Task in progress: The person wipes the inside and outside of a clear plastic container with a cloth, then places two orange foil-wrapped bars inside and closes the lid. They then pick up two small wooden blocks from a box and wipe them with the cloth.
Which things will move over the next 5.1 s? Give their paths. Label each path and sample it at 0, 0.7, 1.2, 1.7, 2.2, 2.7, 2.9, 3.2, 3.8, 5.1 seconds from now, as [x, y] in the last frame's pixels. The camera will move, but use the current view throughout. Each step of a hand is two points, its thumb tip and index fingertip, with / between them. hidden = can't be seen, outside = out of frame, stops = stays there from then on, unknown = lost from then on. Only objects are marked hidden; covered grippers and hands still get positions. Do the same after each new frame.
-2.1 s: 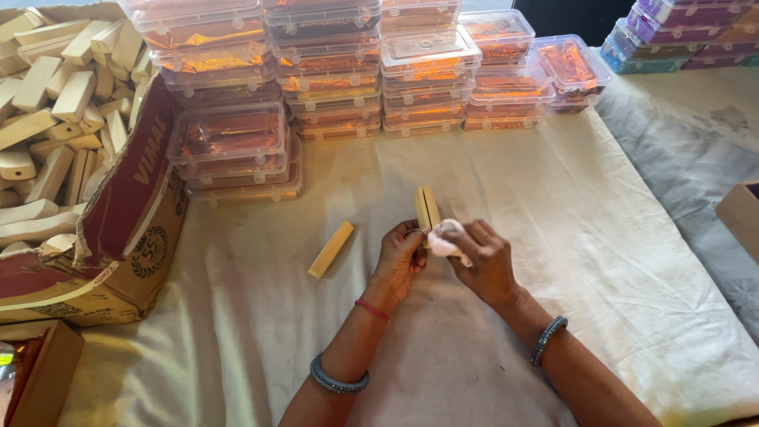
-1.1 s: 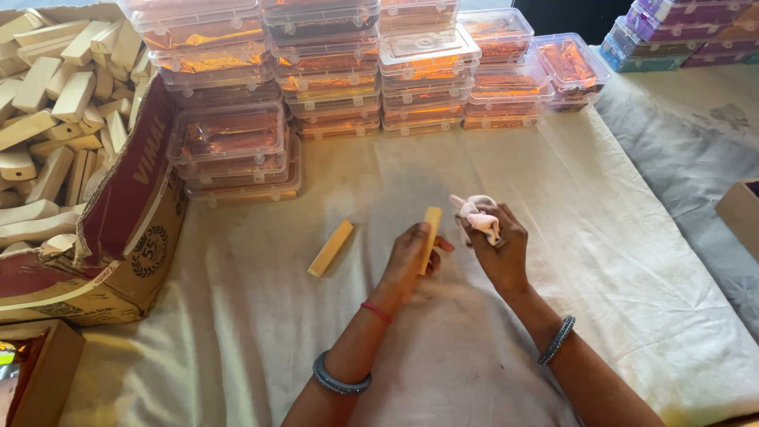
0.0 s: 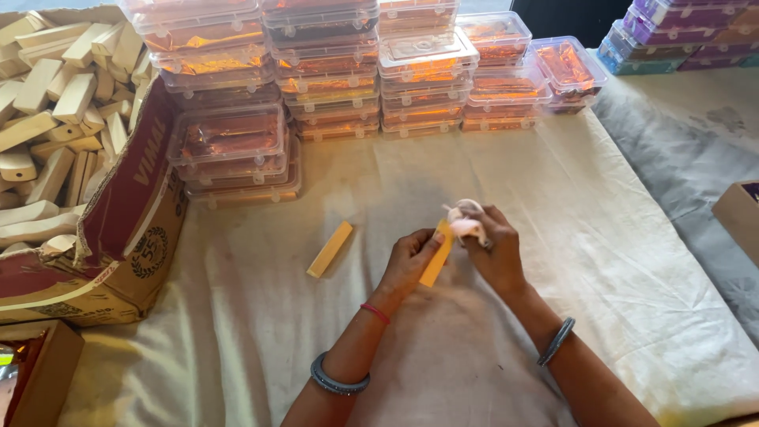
slotted wooden block: [438, 253] [403, 235] [400, 236] [416, 254] [427, 259] [419, 246] [416, 242] [421, 242] [431, 263] [397, 232]
pink and white cloth: [467, 223] [419, 270] [425, 268] [431, 253] [455, 235] [430, 262] [422, 274] [421, 273] [469, 240] [421, 262]
left hand: [439, 234]/[450, 239] [391, 210]/[400, 211] [392, 213]/[403, 224] [410, 214]/[439, 220] [425, 224]/[443, 244] [411, 219]/[429, 233] [402, 216]/[418, 232] [402, 216]/[426, 234] [449, 253]/[450, 260] [380, 210]/[397, 217]
right hand: [465, 236]/[460, 211] [424, 288]/[410, 261] [421, 292]/[413, 281] [443, 270]/[418, 251] [463, 241]/[449, 220] [440, 271]/[422, 247] [434, 289]/[416, 275] [425, 291]/[412, 275] [466, 239]/[457, 241] [429, 285]/[413, 267]

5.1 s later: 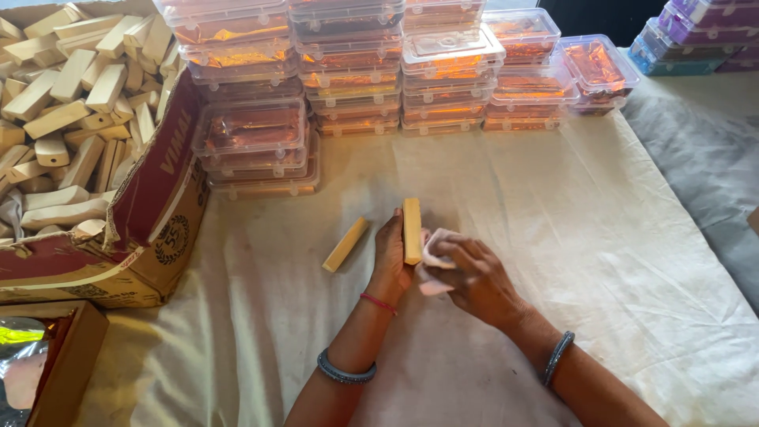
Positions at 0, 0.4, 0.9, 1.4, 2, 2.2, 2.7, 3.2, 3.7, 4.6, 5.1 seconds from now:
slotted wooden block: [412, 230] [432, 233] [437, 253] [416, 231] [424, 239] [443, 256] [439, 262] [411, 232] [404, 234] [432, 254] [425, 235]
pink and white cloth: [435, 261] [436, 258] [468, 236] [428, 262] [458, 246] [480, 226] [467, 235] [428, 267] [427, 269] [448, 243] [433, 260]
left hand: [395, 208]/[412, 215] [411, 210]/[443, 220] [442, 223]/[453, 243] [400, 209]/[418, 215] [420, 212]/[429, 234] [438, 221]/[449, 251] [438, 224]/[451, 237] [401, 211]/[412, 211] [397, 214]/[406, 226] [420, 215]/[451, 226] [405, 211]/[433, 221]
right hand: [442, 284]/[427, 265] [446, 280]/[425, 255] [468, 234]/[460, 222] [435, 280]/[424, 249] [454, 266]/[450, 246] [473, 236]/[472, 211] [466, 242]/[459, 223] [426, 286]/[423, 264] [437, 283]/[417, 274] [457, 268]/[439, 242] [440, 278]/[422, 252]

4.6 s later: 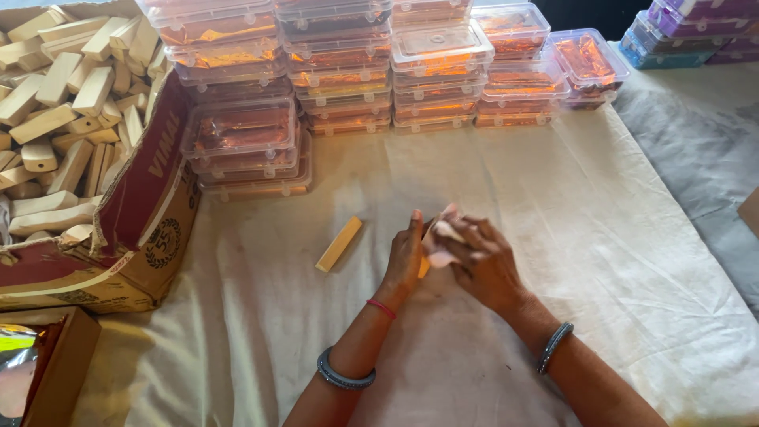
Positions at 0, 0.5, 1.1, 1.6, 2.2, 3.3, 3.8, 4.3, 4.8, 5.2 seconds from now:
slotted wooden block: [428, 250] [421, 232] [424, 244] [427, 235] [431, 250] [425, 237] [438, 248] [447, 234] [493, 216] [495, 213]
slotted wooden block: [338, 243] [338, 243] [338, 243] [338, 243] [338, 243] [338, 243] [338, 243] [338, 243] [342, 234] [464, 246]
pink and white cloth: [442, 240] [427, 257] [447, 233] [431, 261] [454, 235] [599, 204] [619, 232] stops
left hand: [415, 211]/[447, 221] [400, 208]/[429, 217] [421, 217]/[442, 225] [415, 216]/[431, 222] [435, 221]/[444, 232] [409, 208]/[433, 224] [425, 214]/[444, 240] [422, 211]/[419, 217] [343, 240]/[337, 234] [460, 254]/[473, 232]
right hand: [453, 264]/[433, 238] [435, 275]/[417, 249] [459, 247]/[445, 229] [441, 276]/[423, 260] [450, 245]/[448, 224] [585, 212]/[612, 201] [497, 232]/[494, 192] [466, 246]/[464, 225] [509, 224]/[506, 207] [513, 219]/[521, 196]

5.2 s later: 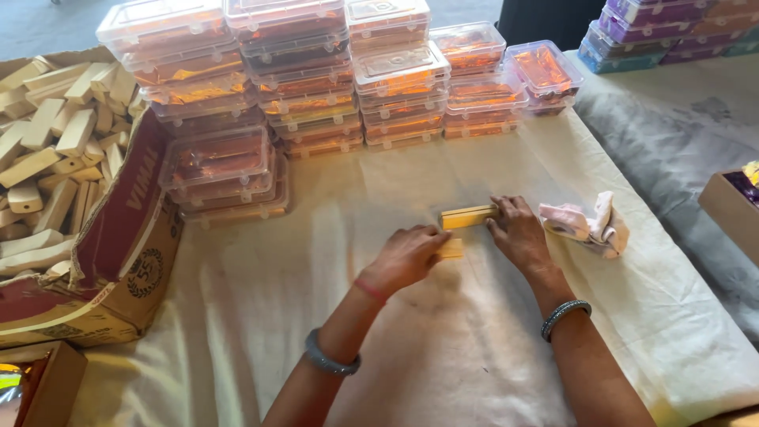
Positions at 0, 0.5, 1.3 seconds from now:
slotted wooden block: [438, 250] [464, 225] [462, 234]
left hand: [437, 258]/[447, 237] [443, 230]/[445, 210] [433, 253]/[432, 215]

